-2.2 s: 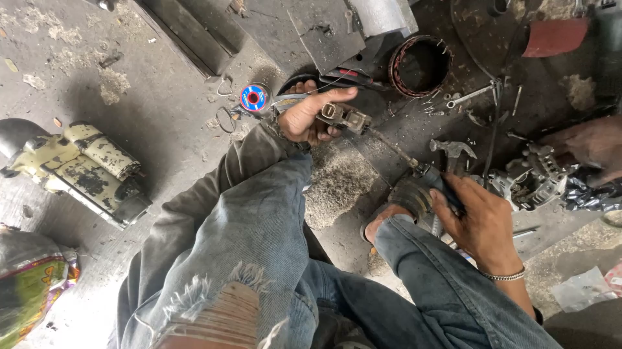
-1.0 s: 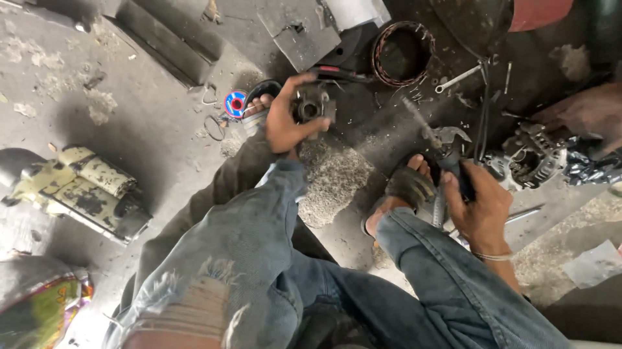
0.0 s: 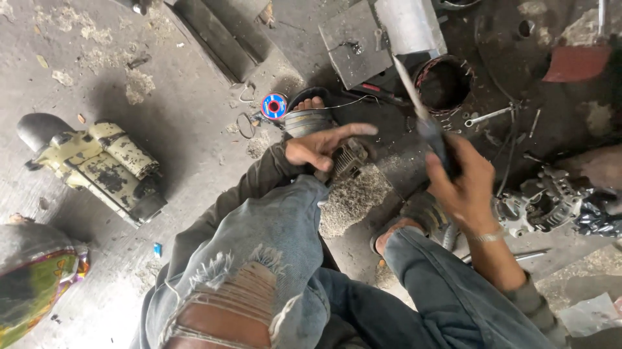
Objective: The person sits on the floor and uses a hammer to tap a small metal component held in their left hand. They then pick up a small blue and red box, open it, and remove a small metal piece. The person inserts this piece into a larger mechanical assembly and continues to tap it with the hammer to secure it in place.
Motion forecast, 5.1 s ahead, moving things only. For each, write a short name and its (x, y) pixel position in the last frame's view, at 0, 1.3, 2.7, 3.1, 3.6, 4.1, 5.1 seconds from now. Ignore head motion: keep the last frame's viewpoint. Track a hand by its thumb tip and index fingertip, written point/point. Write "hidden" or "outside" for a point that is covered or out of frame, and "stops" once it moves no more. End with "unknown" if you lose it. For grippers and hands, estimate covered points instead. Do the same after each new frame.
grey finned alternator regulator with brush holder: (345, 160) (349, 158) (370, 168) (375, 161) (387, 180) (393, 204) (393, 204)
soldering iron with blue-grey handle: (426, 122) (386, 34) (388, 41) stops
small blue and red box: hidden hidden outside outside (569, 251) outside outside
left hand: (326, 168)/(375, 132) (336, 161)/(362, 141) (370, 183)/(377, 163) (379, 174)/(391, 137) (389, 189)/(406, 170) outside/(610, 348) outside
right hand: (430, 157)/(440, 140) (384, 77)/(404, 47) outside outside (586, 260)/(573, 251) outside outside

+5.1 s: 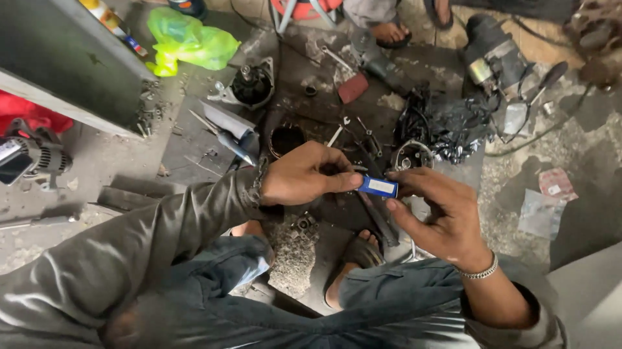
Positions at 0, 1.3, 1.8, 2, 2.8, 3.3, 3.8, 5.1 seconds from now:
grey finned alternator regulator with brush holder: (302, 225) (302, 225) (302, 225) (302, 225) (302, 225) (302, 225) (302, 225) (312, 193)
small blue and red box: (376, 186) (373, 200) (367, 204) (371, 194) (373, 198) (370, 192) (316, 184) hidden
small carbon brush with spring and wire: hidden hidden hidden hidden hidden hidden (398, 179) (376, 162)
left hand: (360, 172)/(354, 181) (363, 190)/(365, 201) (358, 192)/(353, 206) (358, 185)/(356, 195) (366, 185)/(370, 182) (369, 200)/(378, 189) (317, 223)/(318, 202) (311, 224)/(319, 176)
right hand: (386, 200)/(390, 181) (399, 209)/(400, 203) (397, 202)/(390, 202) (398, 197)/(386, 192) (381, 208)/(382, 195) (388, 191)/(373, 193) (400, 193)/(397, 176) (393, 172)/(381, 158)

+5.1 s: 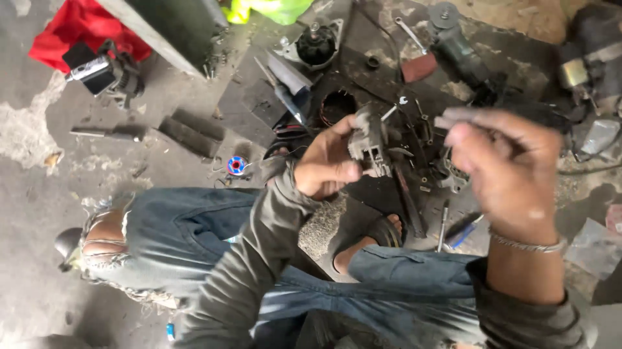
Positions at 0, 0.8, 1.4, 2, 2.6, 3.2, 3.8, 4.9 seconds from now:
small carbon brush with spring and wire: (444, 123) (412, 149) (397, 161) (393, 160) (396, 167) (397, 165) (401, 170) (396, 160)
left hand: (360, 173)/(378, 131) (399, 165)/(371, 112) (380, 154)/(354, 118) (376, 164)/(351, 119) (387, 169)/(349, 127) (382, 170)/(352, 127) (391, 176)/(357, 132) (380, 167)/(354, 132)
right hand: (459, 136)/(450, 120) (412, 159)/(406, 160) (407, 168)/(415, 153) (389, 171)/(404, 166) (404, 162)/(402, 158) (406, 165)/(406, 165) (405, 167)/(404, 167) (396, 169)/(405, 158)

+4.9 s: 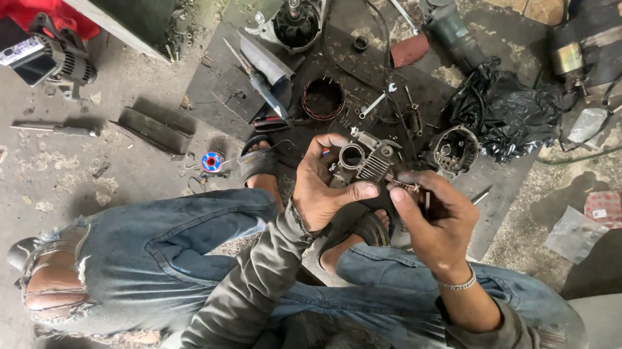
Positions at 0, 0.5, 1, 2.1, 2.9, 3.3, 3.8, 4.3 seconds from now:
grey finned alternator regulator with brush holder: (363, 160) (367, 166) (373, 171) (376, 176) (380, 176) (376, 171) (372, 171) (360, 163)
small carbon brush with spring and wire: (395, 180) (397, 191) (396, 192) (395, 197) (396, 195) (391, 194) (364, 170) (353, 162)
left hand: (376, 189)/(346, 143) (375, 196)/(353, 150) (377, 196)/(358, 156) (369, 190)/(368, 162) (372, 196)/(368, 166) (372, 193)/(362, 162) (376, 200)/(360, 159) (386, 192)/(344, 149)
right hand: (394, 192)/(404, 178) (386, 193)/(398, 187) (393, 195)/(399, 194) (391, 203)/(405, 201) (407, 205)/(404, 202) (395, 208)/(401, 194) (393, 198)/(407, 191) (389, 190)/(389, 185)

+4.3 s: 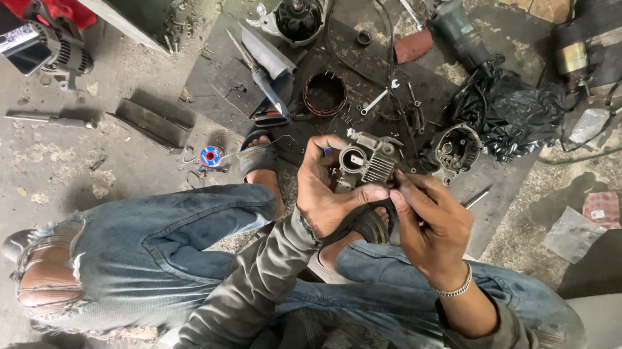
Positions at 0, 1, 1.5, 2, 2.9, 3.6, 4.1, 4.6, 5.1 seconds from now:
grey finned alternator regulator with brush holder: (364, 161) (365, 180) (374, 169) (364, 159) (370, 160) (368, 158) (369, 159) (371, 162) (364, 155)
small carbon brush with spring and wire: hidden hidden hidden (422, 175) (389, 191) (387, 186) (389, 185) (389, 189) (384, 177)
left hand: (391, 191)/(348, 146) (389, 200)/(374, 162) (376, 182)/(371, 143) (376, 188)/(362, 134) (372, 184)/(369, 134) (381, 183)/(365, 133) (382, 188)/(361, 130) (384, 192)/(364, 131) (376, 172)/(354, 128)
right hand: (394, 189)/(394, 184) (402, 190)/(406, 180) (397, 181)/(387, 198) (421, 189)/(436, 143) (390, 199)/(393, 195) (385, 194)/(387, 181) (394, 189)/(399, 184) (382, 191)/(394, 185) (381, 192)/(390, 172)

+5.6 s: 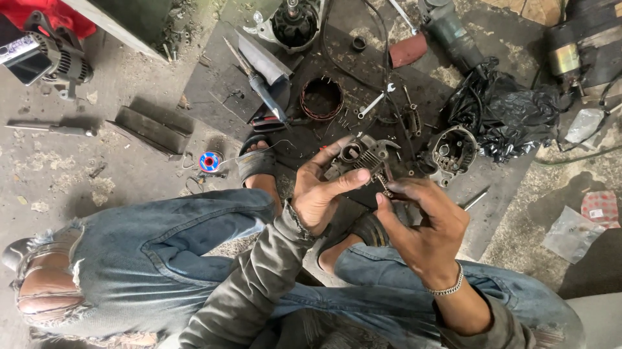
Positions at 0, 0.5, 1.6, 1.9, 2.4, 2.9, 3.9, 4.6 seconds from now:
grey finned alternator regulator with brush holder: (361, 160) (362, 162) (364, 162) (365, 165) (365, 167) (366, 168) (369, 181) (372, 186)
left hand: (372, 175)/(354, 139) (373, 175)/(357, 140) (370, 169)/(355, 143) (373, 171)/(359, 144) (377, 173)/(362, 149) (374, 168)/(361, 150) (372, 168)/(368, 163) (374, 176)/(371, 167)
right hand: (374, 193)/(390, 189) (387, 194)/(396, 192) (384, 187)/(385, 178) (380, 193)/(386, 184) (380, 193)/(388, 192) (380, 200)/(381, 198) (388, 198)/(392, 193) (389, 197)/(398, 191)

